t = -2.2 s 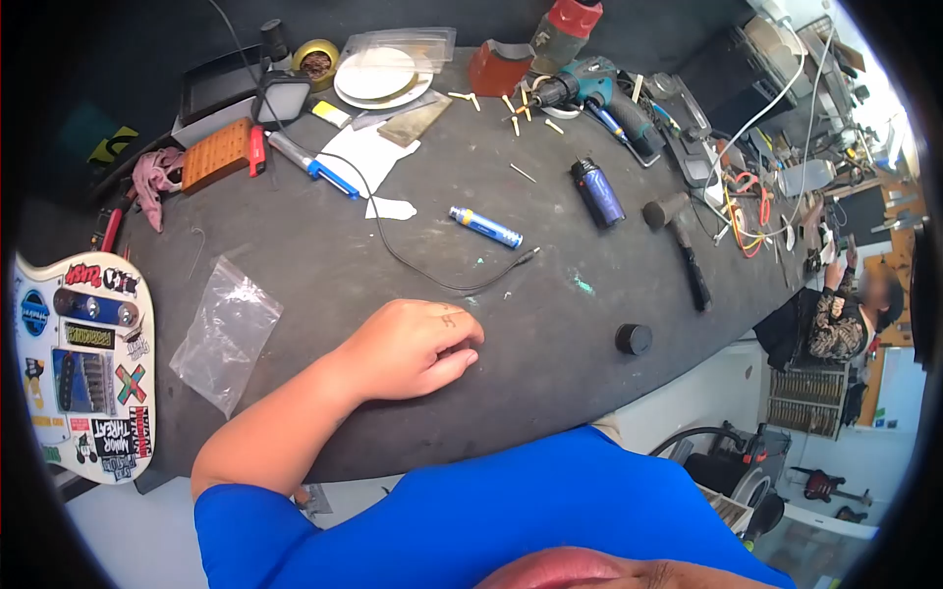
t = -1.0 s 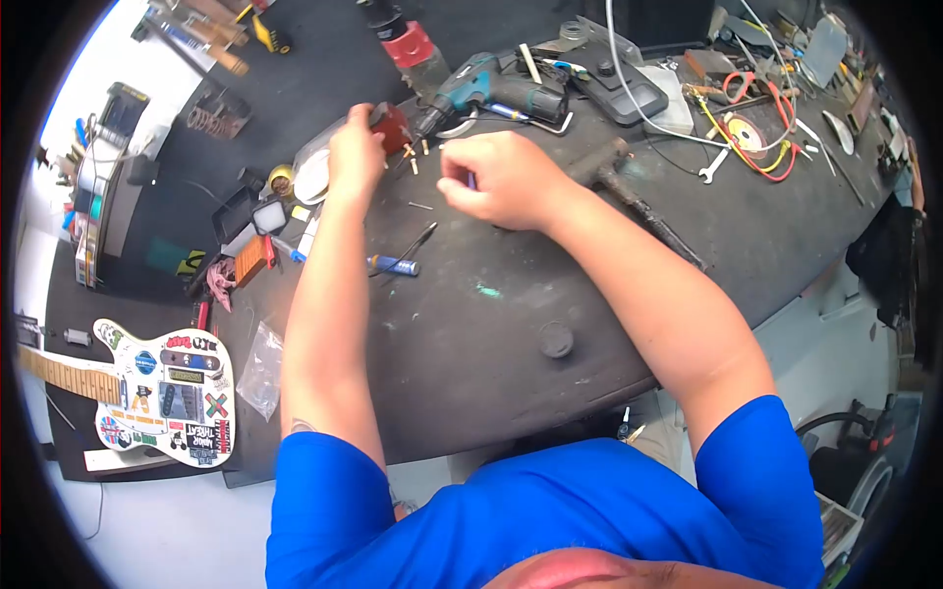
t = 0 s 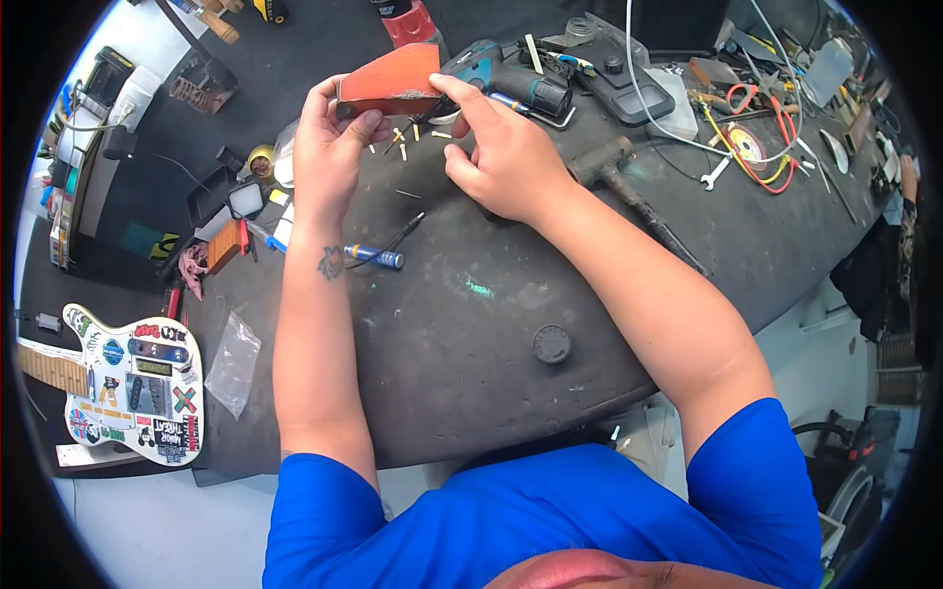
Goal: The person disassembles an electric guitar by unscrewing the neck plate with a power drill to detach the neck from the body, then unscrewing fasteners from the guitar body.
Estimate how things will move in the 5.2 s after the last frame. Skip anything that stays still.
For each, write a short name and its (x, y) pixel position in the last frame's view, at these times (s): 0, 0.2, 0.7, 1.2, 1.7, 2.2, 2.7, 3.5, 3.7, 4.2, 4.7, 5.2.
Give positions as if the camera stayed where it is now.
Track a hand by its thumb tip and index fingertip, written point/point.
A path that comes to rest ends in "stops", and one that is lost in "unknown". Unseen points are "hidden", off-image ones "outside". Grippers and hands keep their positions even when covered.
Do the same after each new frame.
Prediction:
orange wooden neck rest block: (390, 81) (394, 84) (402, 90) (407, 101) (341, 101) (352, 98) (354, 99) (369, 112) (368, 116) (360, 122) (356, 123) (376, 114)
dark blue bottle: (475, 187) (475, 187) (475, 187) (475, 187) (466, 194) (457, 176) (488, 132) (483, 132) (481, 131) (476, 119) (477, 120) (476, 131)
left hand: (377, 108)/(359, 78) (378, 108)/(361, 78) (384, 109)/(371, 81) (389, 111)/(377, 89) (329, 118)/(308, 109) (332, 116)/(314, 107) (333, 117)/(314, 105) (347, 122)/(333, 99) (348, 125)/(336, 102) (349, 126)/(345, 91) (349, 126)/(339, 93) (361, 110)/(357, 90)
right hand: (457, 152)/(443, 83) (455, 152)/(442, 83) (453, 152)/(444, 87) (451, 153)/(450, 92) (451, 162)/(448, 140) (446, 184)/(457, 141) (473, 135)/(484, 102) (471, 142)/(486, 116) (469, 146)/(485, 120) (477, 155)/(495, 129) (479, 157)/(498, 127) (474, 151)/(487, 116)

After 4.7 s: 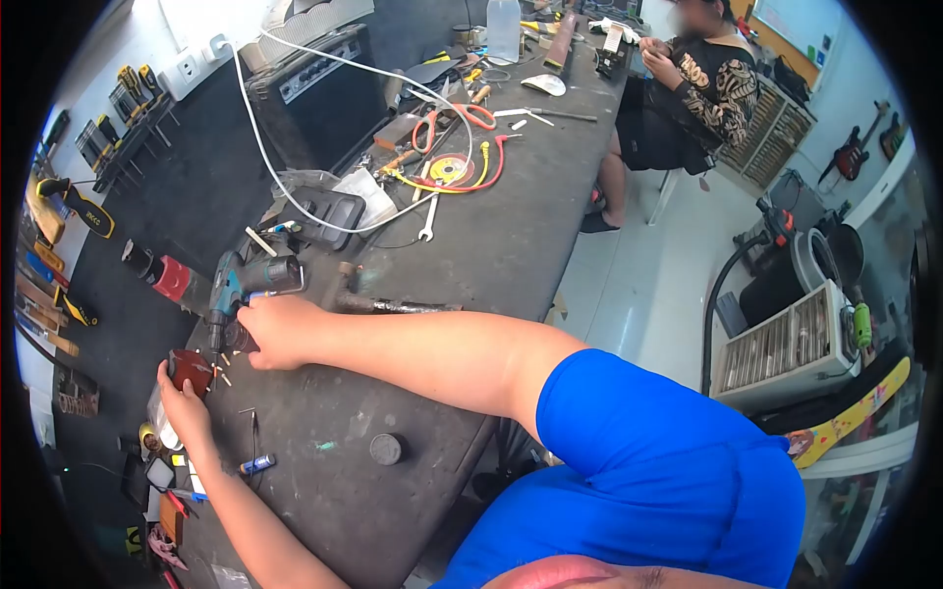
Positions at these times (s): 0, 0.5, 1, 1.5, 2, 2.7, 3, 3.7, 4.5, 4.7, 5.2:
orange wooden neck rest block: (190, 371) (199, 355) (192, 336) stops
left hand: (183, 381)/(163, 359) (182, 365)/(171, 351) (159, 357)/(146, 347) (224, 521)/(218, 513) (237, 534)/(228, 530) (243, 528)/(236, 523) (239, 522)/(231, 516) (243, 516)/(238, 511) (248, 527)/(244, 520) (249, 530)/(245, 521) unknown
right hand: (260, 358)/(259, 326) (255, 357)/(248, 324) (241, 342)/(250, 308) unknown

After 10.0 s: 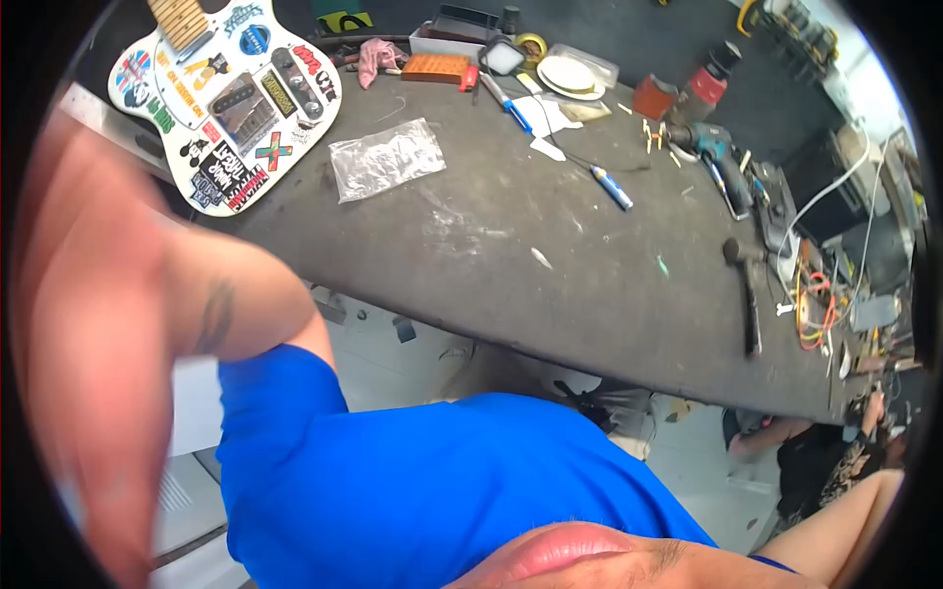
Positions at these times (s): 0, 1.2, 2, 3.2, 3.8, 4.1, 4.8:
clear plastic zip bag: (386, 159) (386, 159) (402, 25) (436, 30) stops
left hand: (152, 146)/(104, 94) (503, 200)/(522, 38) (429, 79)/(422, 42) (653, 101)/(654, 79) (649, 101)/(665, 94) stops
right hand: (704, 288)/(710, 230) (845, 425)/(884, 375) (719, 242)/(717, 244) (685, 251)/(681, 250) (679, 260)/(677, 259) stops

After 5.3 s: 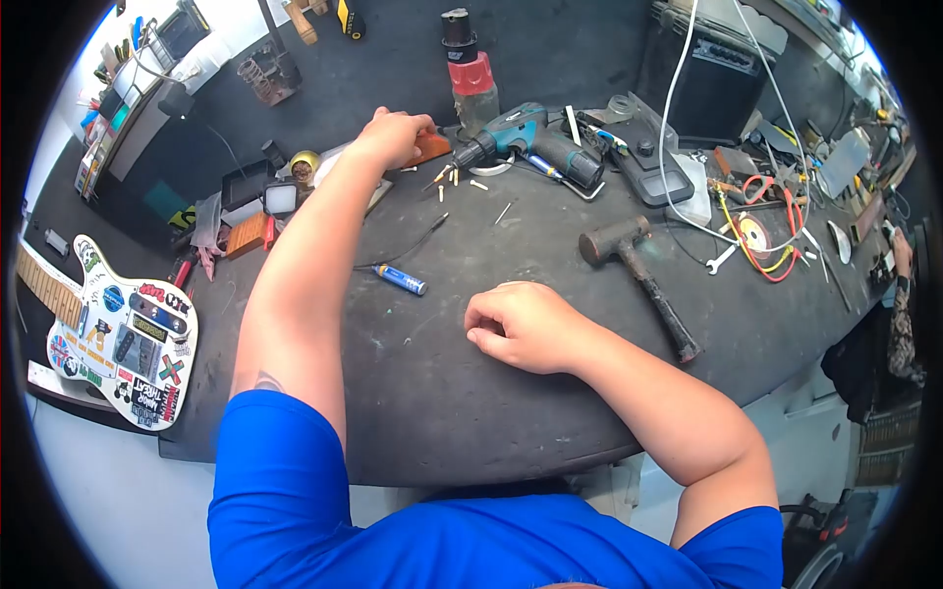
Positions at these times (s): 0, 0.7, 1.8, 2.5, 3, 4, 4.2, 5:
orange wooden neck rest block: (429, 147) (362, 103) (543, 197) (537, 214) (543, 214) (528, 201) (540, 218) (544, 197)
left hand: (413, 157)/(430, 132) (331, 104)/(362, 94) (458, 151)/(521, 176) (487, 176)/(538, 193) (503, 185)/(535, 197) (461, 144)/(530, 180) (480, 154)/(540, 193) (529, 231)/(526, 142)
right hand: (480, 335)/(481, 330) (481, 336)/(479, 328) (541, 243)/(553, 197) (551, 241)/(552, 224) (552, 242)/(553, 232) (566, 213)/(586, 186) (554, 220)/(577, 171) (542, 239)/(587, 161)

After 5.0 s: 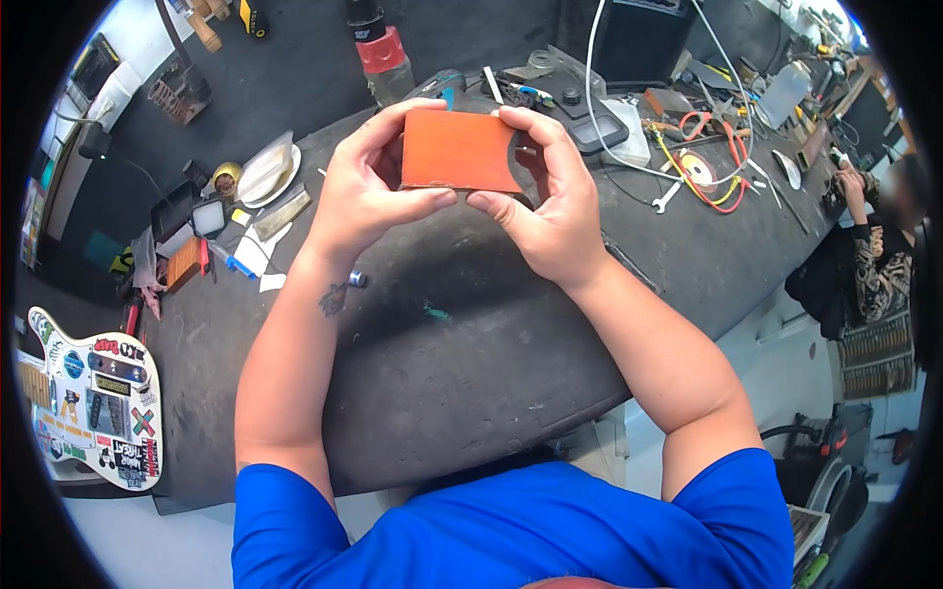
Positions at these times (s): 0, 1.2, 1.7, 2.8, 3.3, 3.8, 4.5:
orange wooden neck rest block: (460, 152) (456, 160) (454, 165) (455, 159) (394, 142) (329, 113) (266, 157)
left hand: (455, 196)/(440, 104) (421, 185)/(449, 118) (425, 190)/(449, 120) (445, 183)/(448, 132) (388, 150)/(397, 116) (336, 111)/(303, 112) (252, 437)/(235, 400)
right hand: (471, 202)/(507, 112) (472, 204)/(504, 117) (469, 209)/(501, 122) (471, 202)/(502, 112) (473, 180)/(490, 131) (440, 287)/(461, 279) (451, 321)/(440, 290)

